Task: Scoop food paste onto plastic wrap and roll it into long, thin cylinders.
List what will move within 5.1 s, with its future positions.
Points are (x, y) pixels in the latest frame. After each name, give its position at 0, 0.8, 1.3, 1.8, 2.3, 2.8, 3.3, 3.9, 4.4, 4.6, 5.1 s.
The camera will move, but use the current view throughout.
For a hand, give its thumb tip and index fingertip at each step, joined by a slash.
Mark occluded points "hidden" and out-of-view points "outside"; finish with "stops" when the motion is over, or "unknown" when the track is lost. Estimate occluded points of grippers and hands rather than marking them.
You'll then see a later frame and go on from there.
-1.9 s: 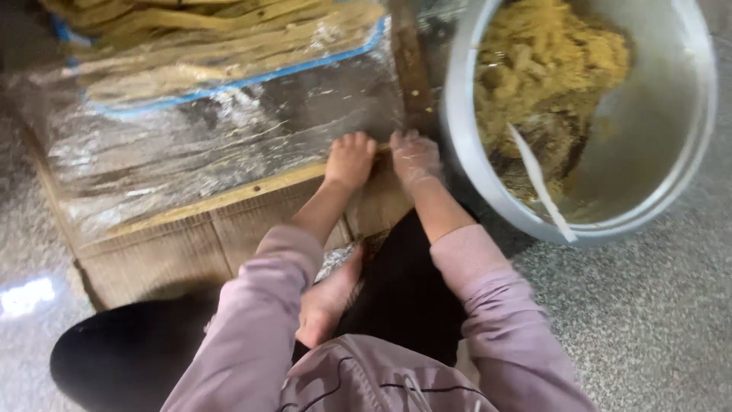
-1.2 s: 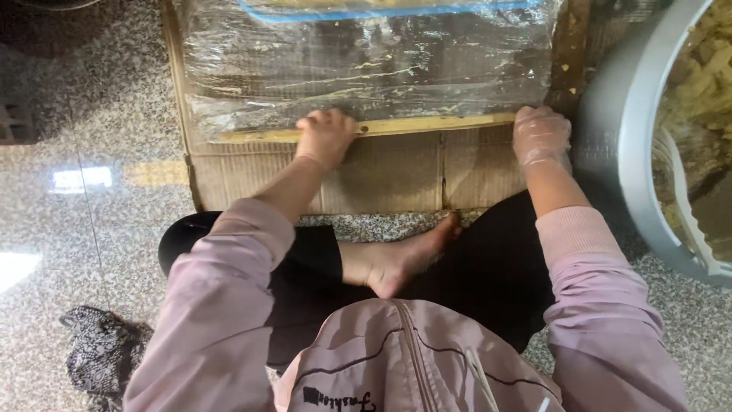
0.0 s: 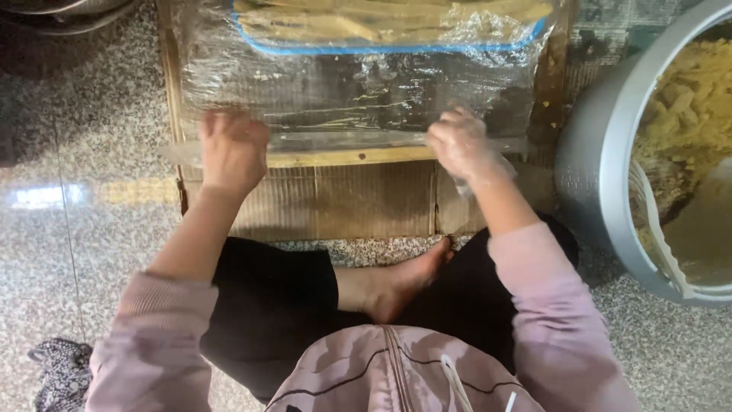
clear plastic wrap sheet: (357, 89) (354, 84) (349, 84) (355, 84) (366, 82) (365, 76) (353, 129) (338, 136) (333, 128) stops
long yellow paste strip: (355, 156) (362, 148) (350, 150) (369, 143) (374, 143) (348, 147) (348, 147) (348, 147) (348, 147) (338, 150) (333, 151)
left hand: (267, 134)/(260, 134) (366, 159)/(367, 138) (468, 139)/(467, 130) (372, 150)/(363, 139) (244, 160)/(224, 152) (233, 92)/(235, 70) (247, 208)/(246, 213) (243, 226)/(247, 224) (235, 227)/(243, 226) stops
right hand: (426, 137)/(432, 142) (493, 140)/(494, 126) (509, 142)/(510, 138) (514, 135)/(516, 132) (526, 139)/(526, 128) (459, 92)/(467, 87) (450, 206)/(456, 208) (365, 122)/(374, 85) (463, 95)/(462, 91) (485, 139)/(483, 124) (478, 141)/(481, 135)

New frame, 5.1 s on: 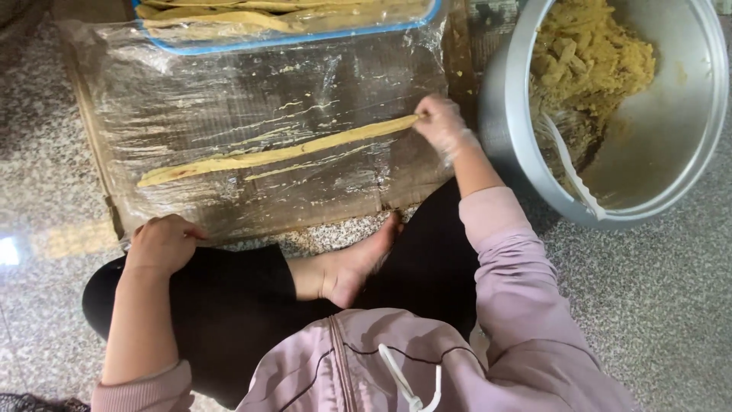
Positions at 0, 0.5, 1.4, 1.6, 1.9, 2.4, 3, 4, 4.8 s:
clear plastic wrap sheet: (274, 128) (304, 124) (310, 156) (307, 146) (311, 134) (306, 132) (319, 30) outside outside
long yellow paste strip: (284, 152) (296, 152) (315, 194) (311, 177) (322, 162) (310, 155) (320, 44) hidden hidden
left hand: (191, 240)/(203, 239) (215, 231)/(219, 229) (185, 228)/(175, 216) (160, 174)/(141, 172) (172, 159)/(170, 157) (177, 131)/(174, 115) (146, 49)/(135, 37) outside outside/(155, 9)
right hand: (418, 124)/(419, 118) (567, 85)/(608, 84) (423, 150)/(429, 149) (415, 184)/(428, 135) (419, 124)/(425, 119) (406, 128)/(410, 120) (465, 14)/(477, 3) outside (484, 19)/(492, 8)

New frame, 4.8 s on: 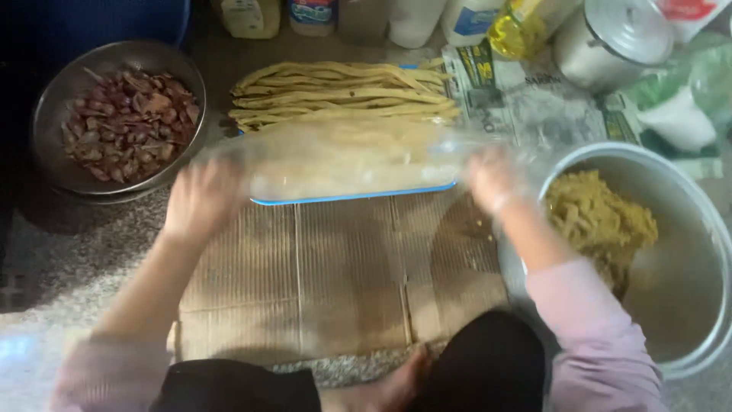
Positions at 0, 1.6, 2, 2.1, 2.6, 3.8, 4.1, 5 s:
clear plastic wrap sheet: (355, 160) (292, 254) (292, 254) (292, 254) (304, 271) stops
white slotted plastic spatula: hidden (554, 287) (560, 304) (596, 307) (621, 300) (371, 333) (372, 329) (545, 261)
portion of yellow paste: hidden (496, 267) (503, 280) (544, 278) (591, 263) (335, 317) (338, 317) (351, 321)
left hand: (246, 173)/(229, 180) (514, 324)/(508, 247) (500, 316)/(493, 245) (426, 329)/(425, 268) (314, 348)/(314, 342) (315, 361)/(315, 359) stops
right hand: (474, 171)/(479, 163) (552, 298)/(555, 301) (601, 354)/(586, 307) (586, 317)/(593, 315) (620, 315)/(618, 313) (368, 331)/(372, 329) (375, 333)/(377, 322) (534, 289)/(547, 285)

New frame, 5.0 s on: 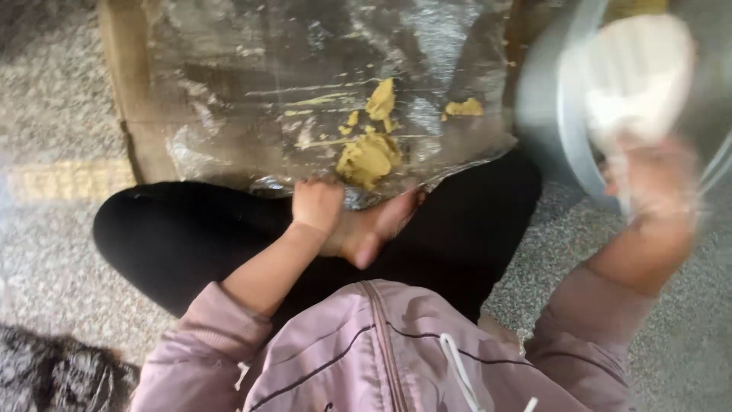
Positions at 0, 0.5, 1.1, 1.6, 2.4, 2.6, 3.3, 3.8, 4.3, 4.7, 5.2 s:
clear plastic wrap sheet: (332, 86) (332, 86) (344, 93) (333, 91) (330, 78) (330, 77) (320, 75) (323, 73) (329, 72) (336, 82) (328, 79)
white slotted plastic spatula: (638, 114) (630, 149) stops
portion of yellow paste: (368, 154) (368, 154) (368, 154) (368, 154) (383, 118) (369, 115) (364, 129) (360, 125) (359, 125) (362, 134) (361, 131)
small yellow paste scrap: (463, 109) (479, 115) hidden hidden hidden hidden hidden hidden hidden hidden hidden
left hand: (334, 191)/(332, 190) (340, 200)/(341, 200) (346, 201)/(347, 202) (347, 188)/(348, 183) (365, 141)/(379, 106) (362, 138)/(368, 94) (361, 119)/(358, 116) (338, 133)/(327, 123) (313, 129)/(302, 125) (341, 142)/(342, 141) (318, 130)/(323, 119)
right hand: (613, 145)/(625, 143) (454, 125)/(477, 101) (566, 103)/(573, 96) (398, 203)/(418, 186) (403, 90)/(408, 86) (391, 117)/(385, 94) (375, 119)/(372, 117) (401, 130)/(404, 116) (409, 121)/(407, 104) (414, 135)/(412, 117) (416, 102)/(426, 110)

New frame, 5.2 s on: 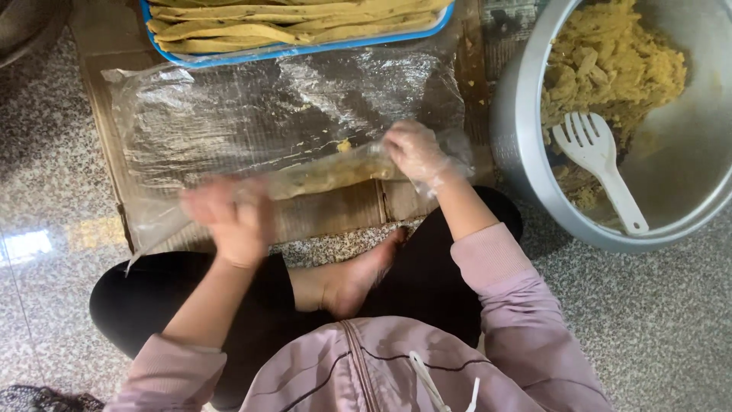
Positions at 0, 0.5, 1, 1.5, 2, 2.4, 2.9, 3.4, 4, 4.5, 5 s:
clear plastic wrap sheet: (292, 135) (288, 126) (290, 129) (289, 132) (280, 132) (297, 125) (305, 117) (287, 123) (290, 158) (282, 164) (276, 165)
portion of yellow paste: (334, 175) (333, 160) (330, 168) (353, 162) (345, 161) (366, 155) (354, 155) (349, 153) (344, 163) (337, 165) (327, 167)
left hand: (273, 189)/(274, 179) (314, 169)/(318, 149) (315, 168)/(311, 158) (316, 168)/(313, 160) (406, 162)/(404, 142) (369, 158)/(363, 154) (286, 176)/(274, 173) (287, 142)/(276, 119) (347, 246)/(347, 242) (342, 255)/(344, 247) (340, 255)/(340, 248)
right hand: (379, 143)/(389, 149) (327, 166)/(329, 147) (338, 164)/(341, 157) (414, 155)/(413, 142) (440, 156)/(437, 130) (456, 136)/(460, 143) (456, 131)/(460, 135) (456, 135)/(452, 118) (430, 197)/(432, 191) (410, 161)/(415, 141) (477, 111)/(481, 103)

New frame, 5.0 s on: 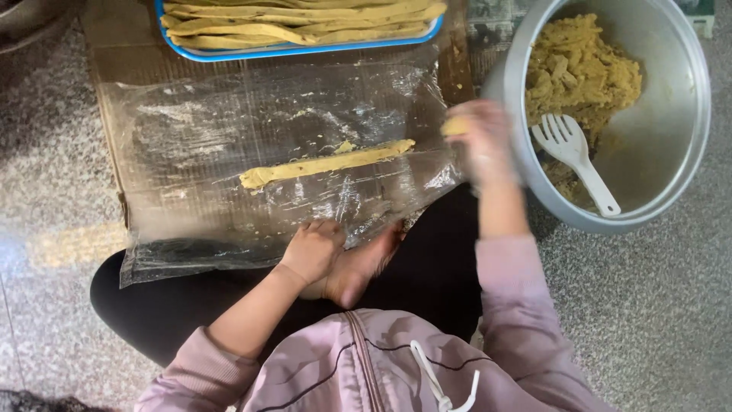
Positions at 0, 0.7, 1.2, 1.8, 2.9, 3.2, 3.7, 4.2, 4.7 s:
clear plastic wrap sheet: (280, 160) (284, 142) (274, 129) (264, 133) (258, 132) (262, 129) (277, 127) (296, 122) (308, 120)
portion of yellow paste: (328, 164) (320, 162) (326, 164) (319, 169) (315, 169) (318, 170) (341, 154) (336, 158) (316, 165)
left hand: (340, 248)/(339, 241) (338, 199)/(339, 200) (313, 167)/(318, 149) (310, 165)/(305, 156) (403, 156)/(403, 145) (405, 154)/(405, 145) (320, 156)/(316, 153) (250, 173)/(245, 166) (184, 195)/(163, 182)
right hand: (467, 114)/(470, 107) (393, 152)/(354, 149) (342, 157)/(340, 138) (360, 160)/(358, 152) (432, 153)/(429, 135) (433, 150)/(435, 152) (443, 140)/(447, 141) stops

